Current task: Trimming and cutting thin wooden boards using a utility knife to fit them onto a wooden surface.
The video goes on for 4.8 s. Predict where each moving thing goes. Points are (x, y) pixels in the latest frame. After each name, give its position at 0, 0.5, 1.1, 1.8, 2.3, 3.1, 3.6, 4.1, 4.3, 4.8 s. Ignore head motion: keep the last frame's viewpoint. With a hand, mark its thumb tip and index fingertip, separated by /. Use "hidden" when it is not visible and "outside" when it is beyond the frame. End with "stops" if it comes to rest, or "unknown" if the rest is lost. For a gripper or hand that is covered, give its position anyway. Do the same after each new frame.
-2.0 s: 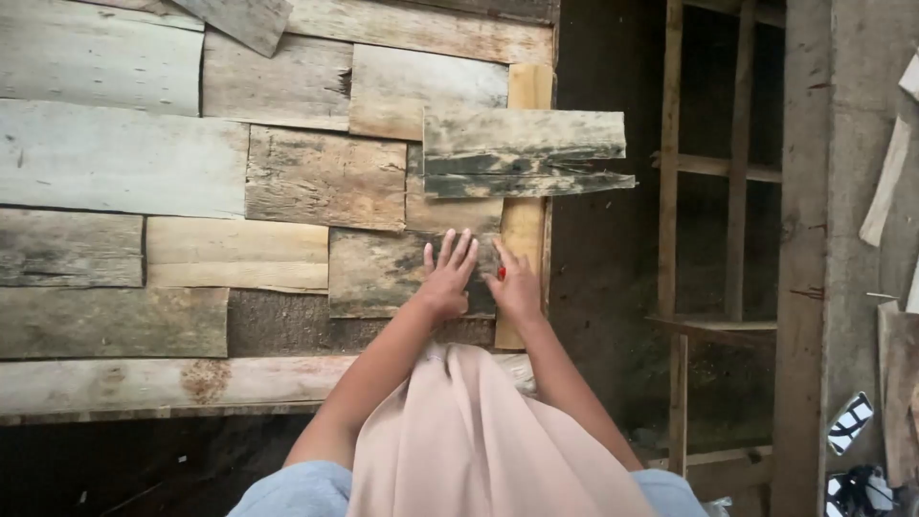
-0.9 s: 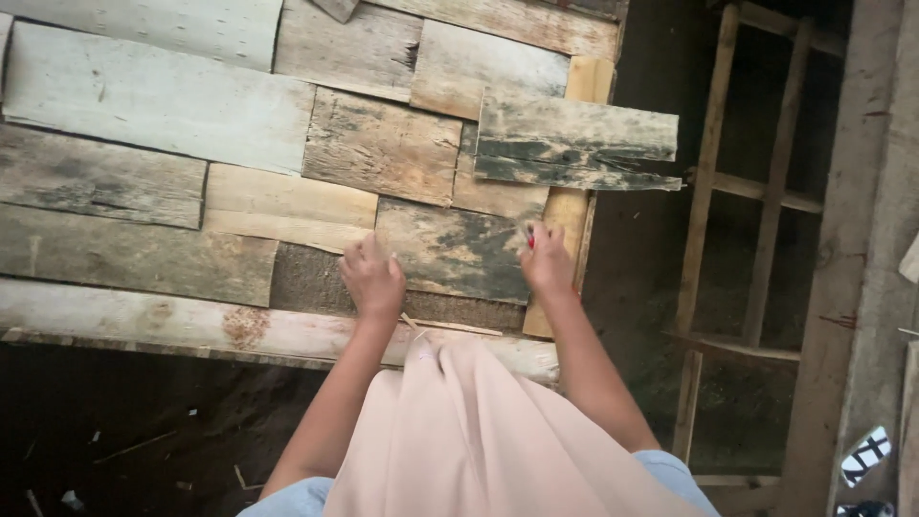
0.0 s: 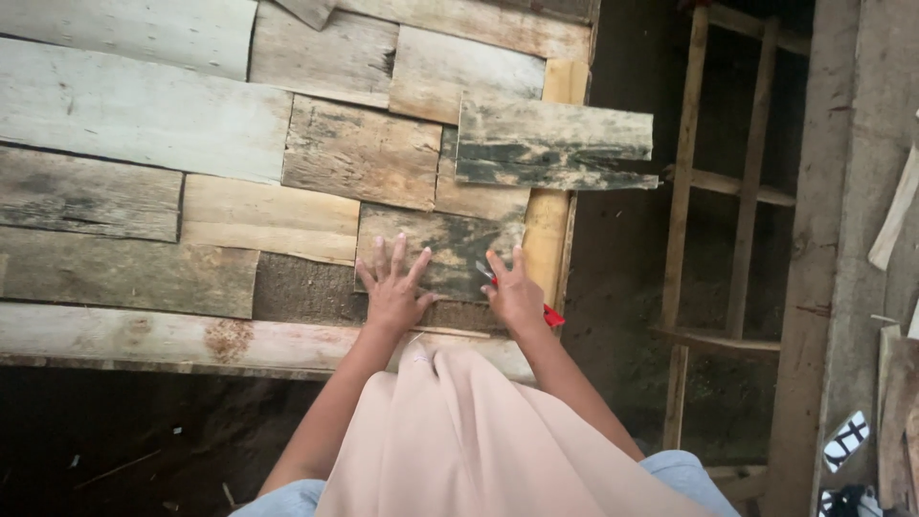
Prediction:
red utility knife: (520, 294) (567, 228) (598, 227) (548, 290) (480, 330) (542, 306) (593, 358) (508, 315) (487, 318) (448, 331)
short tan board with dark stains: (438, 254) (436, 264) (464, 217) stops
long cracked grey-green board: (554, 142) (548, 149) (549, 193) (459, 192) (446, 200) (360, 242) (403, 295) (473, 276) (457, 271) (427, 274)
narrow dark wood strip: hidden hidden hidden (522, 241) (517, 201) (532, 193) (688, 271) hidden hidden hidden
left hand: (433, 299)/(427, 253) (429, 294)/(425, 261) (452, 215)/(458, 214) (405, 251)/(400, 247) (388, 307)/(406, 279) (375, 313)/(375, 307) (386, 358)/(393, 323) (360, 279)/(362, 264) (278, 280)/(288, 254) (301, 285)/(298, 247)
right hand: (487, 290)/(491, 255) (576, 193)/(588, 193) (608, 192)/(617, 194) (546, 256)/(559, 253) (451, 295)/(476, 291) (520, 298)/(536, 293) (593, 309)/(609, 319) (511, 271)/(517, 291) (493, 275)/(501, 291) (462, 291)/(457, 301)

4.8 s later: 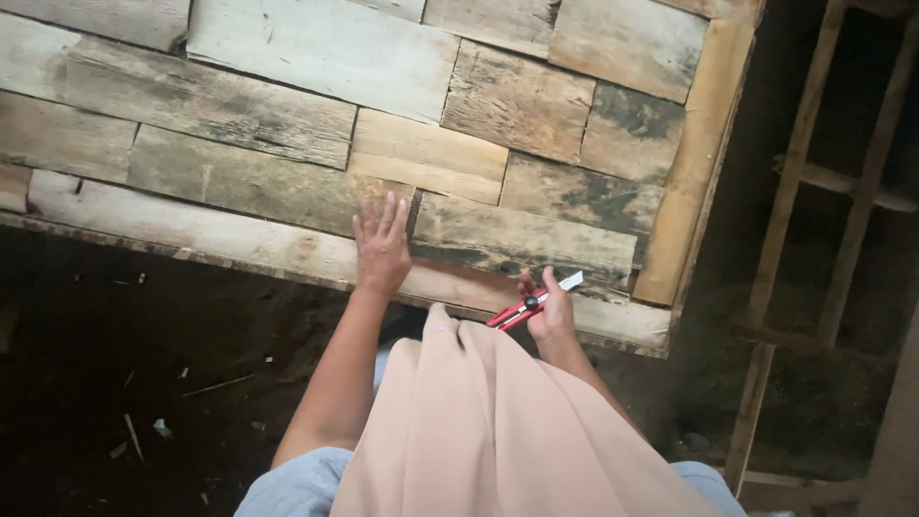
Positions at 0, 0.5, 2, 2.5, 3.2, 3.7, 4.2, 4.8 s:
red utility knife: (531, 303) (567, 273) (556, 305) (554, 308) (562, 317) (566, 324) (612, 352) (563, 299)
long cracked grey-green board: (523, 244) (582, 231) (507, 233) stops
left hand: (402, 239)/(406, 202) (447, 217)/(427, 171) (412, 237)/(401, 199) (417, 242)/(410, 207) (419, 244)/(417, 212) (418, 244)/(417, 212) (418, 245)/(416, 212) (452, 251)/(456, 207)
right hand: (551, 266)/(542, 276) (575, 260)/(580, 251) (571, 267)/(571, 273) (567, 268)/(564, 274) (563, 273)/(562, 286) (553, 283)/(557, 290) (551, 337)/(560, 334) (538, 257)/(542, 251)

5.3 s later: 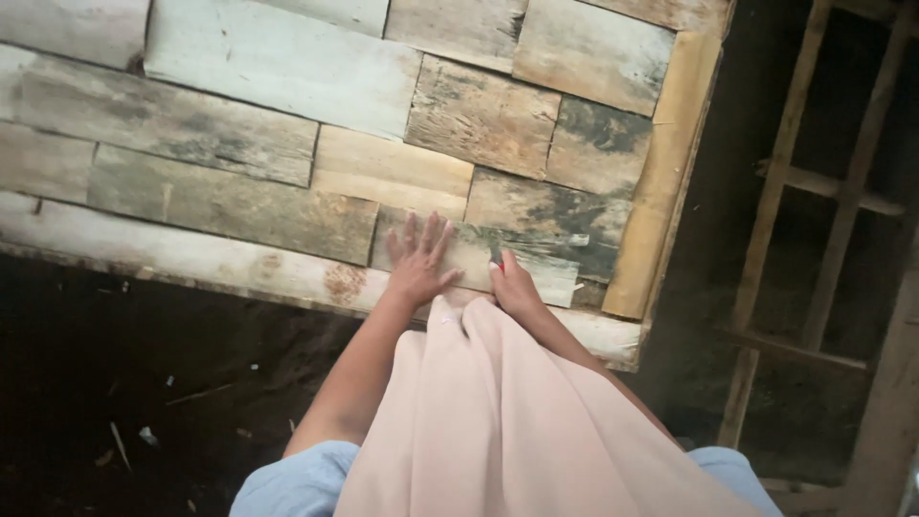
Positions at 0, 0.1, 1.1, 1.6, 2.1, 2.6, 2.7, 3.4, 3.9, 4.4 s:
red utility knife: (498, 267) (494, 266) (475, 288) (473, 283) (474, 299) (473, 303) (472, 302) (477, 294) (481, 298) (474, 290)
right hand: (487, 267)/(493, 263) (482, 260)/(490, 261) (469, 248)/(479, 250) (467, 246)/(477, 251) (471, 251)/(480, 251) (467, 261)/(477, 262) (466, 263)/(475, 265) (473, 245)/(482, 246) (472, 248)/(479, 251) (471, 262)/(480, 262)

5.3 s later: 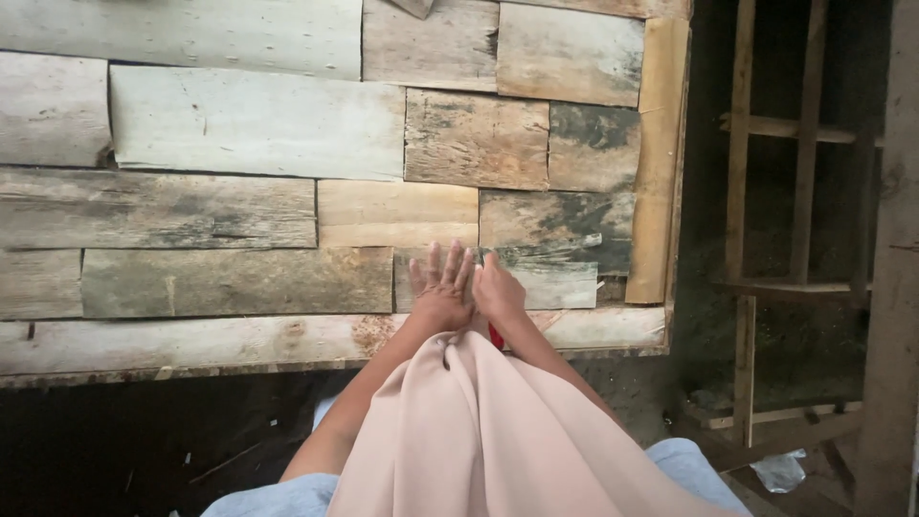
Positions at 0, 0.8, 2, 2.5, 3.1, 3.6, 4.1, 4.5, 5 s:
red utility knife: (490, 310) (489, 311) (483, 282) (486, 298) (561, 288) hidden hidden hidden hidden
left hand: (477, 304)/(467, 256) (476, 299)/(469, 255) (475, 301)/(467, 258) (476, 310)/(468, 255) (486, 294)/(458, 247) (501, 287)/(455, 245) (502, 288)/(455, 245) (499, 289)/(449, 248) (501, 296)/(446, 251)
right hand: (478, 268)/(489, 266) (481, 282)/(490, 280) (480, 292)/(486, 288) (487, 306)/(490, 306) (510, 277)/(507, 270) (515, 269)/(513, 264) (508, 270)/(512, 265) (515, 273)/(517, 271) (542, 278)/(543, 279)

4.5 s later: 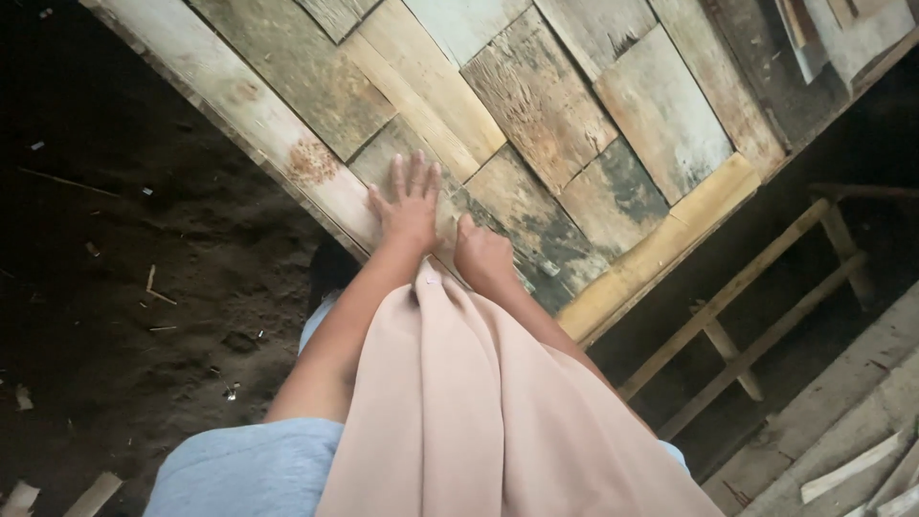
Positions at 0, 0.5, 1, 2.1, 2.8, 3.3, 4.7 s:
red utility knife: hidden hidden hidden hidden (507, 236) (510, 233) (529, 224)
right hand: (467, 236)/(469, 237) (483, 259)/(482, 261) (503, 284)/(501, 283) (536, 327)/(546, 326) (495, 250)/(507, 246) (505, 240)/(510, 240) (505, 238)/(518, 207)

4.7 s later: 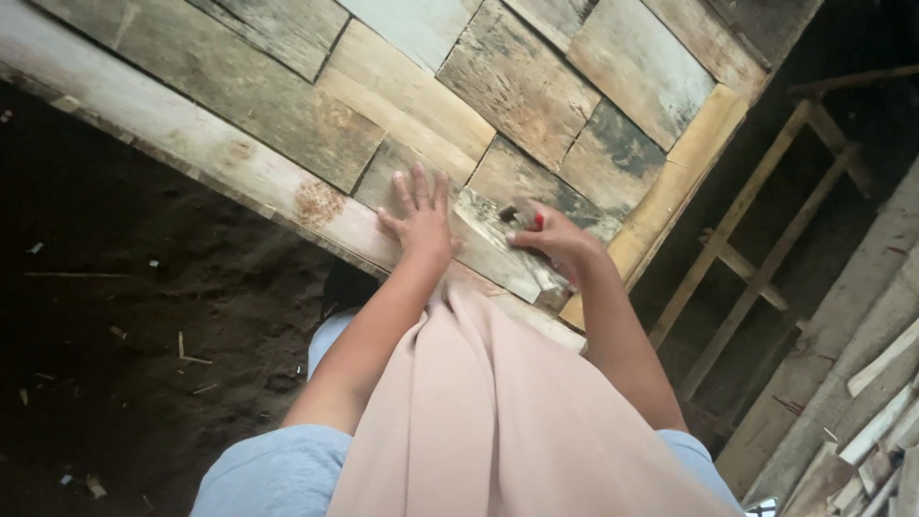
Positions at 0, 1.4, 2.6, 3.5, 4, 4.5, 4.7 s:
red utility knife: (531, 220) hidden (466, 265) (483, 247) (588, 321) (415, 241) (432, 233)
left hand: (458, 245)/(440, 176) (461, 248)/(443, 176) (451, 244)/(460, 191) (451, 247)/(461, 192) (453, 249)/(466, 195) (455, 252)/(465, 198) (471, 234)/(480, 186)
right hand: (512, 240)/(516, 205) (500, 255)/(509, 221) (466, 236)/(472, 243) (479, 256)/(482, 256) (588, 271)/(594, 280) (388, 248)/(402, 187) (417, 266)/(397, 194)

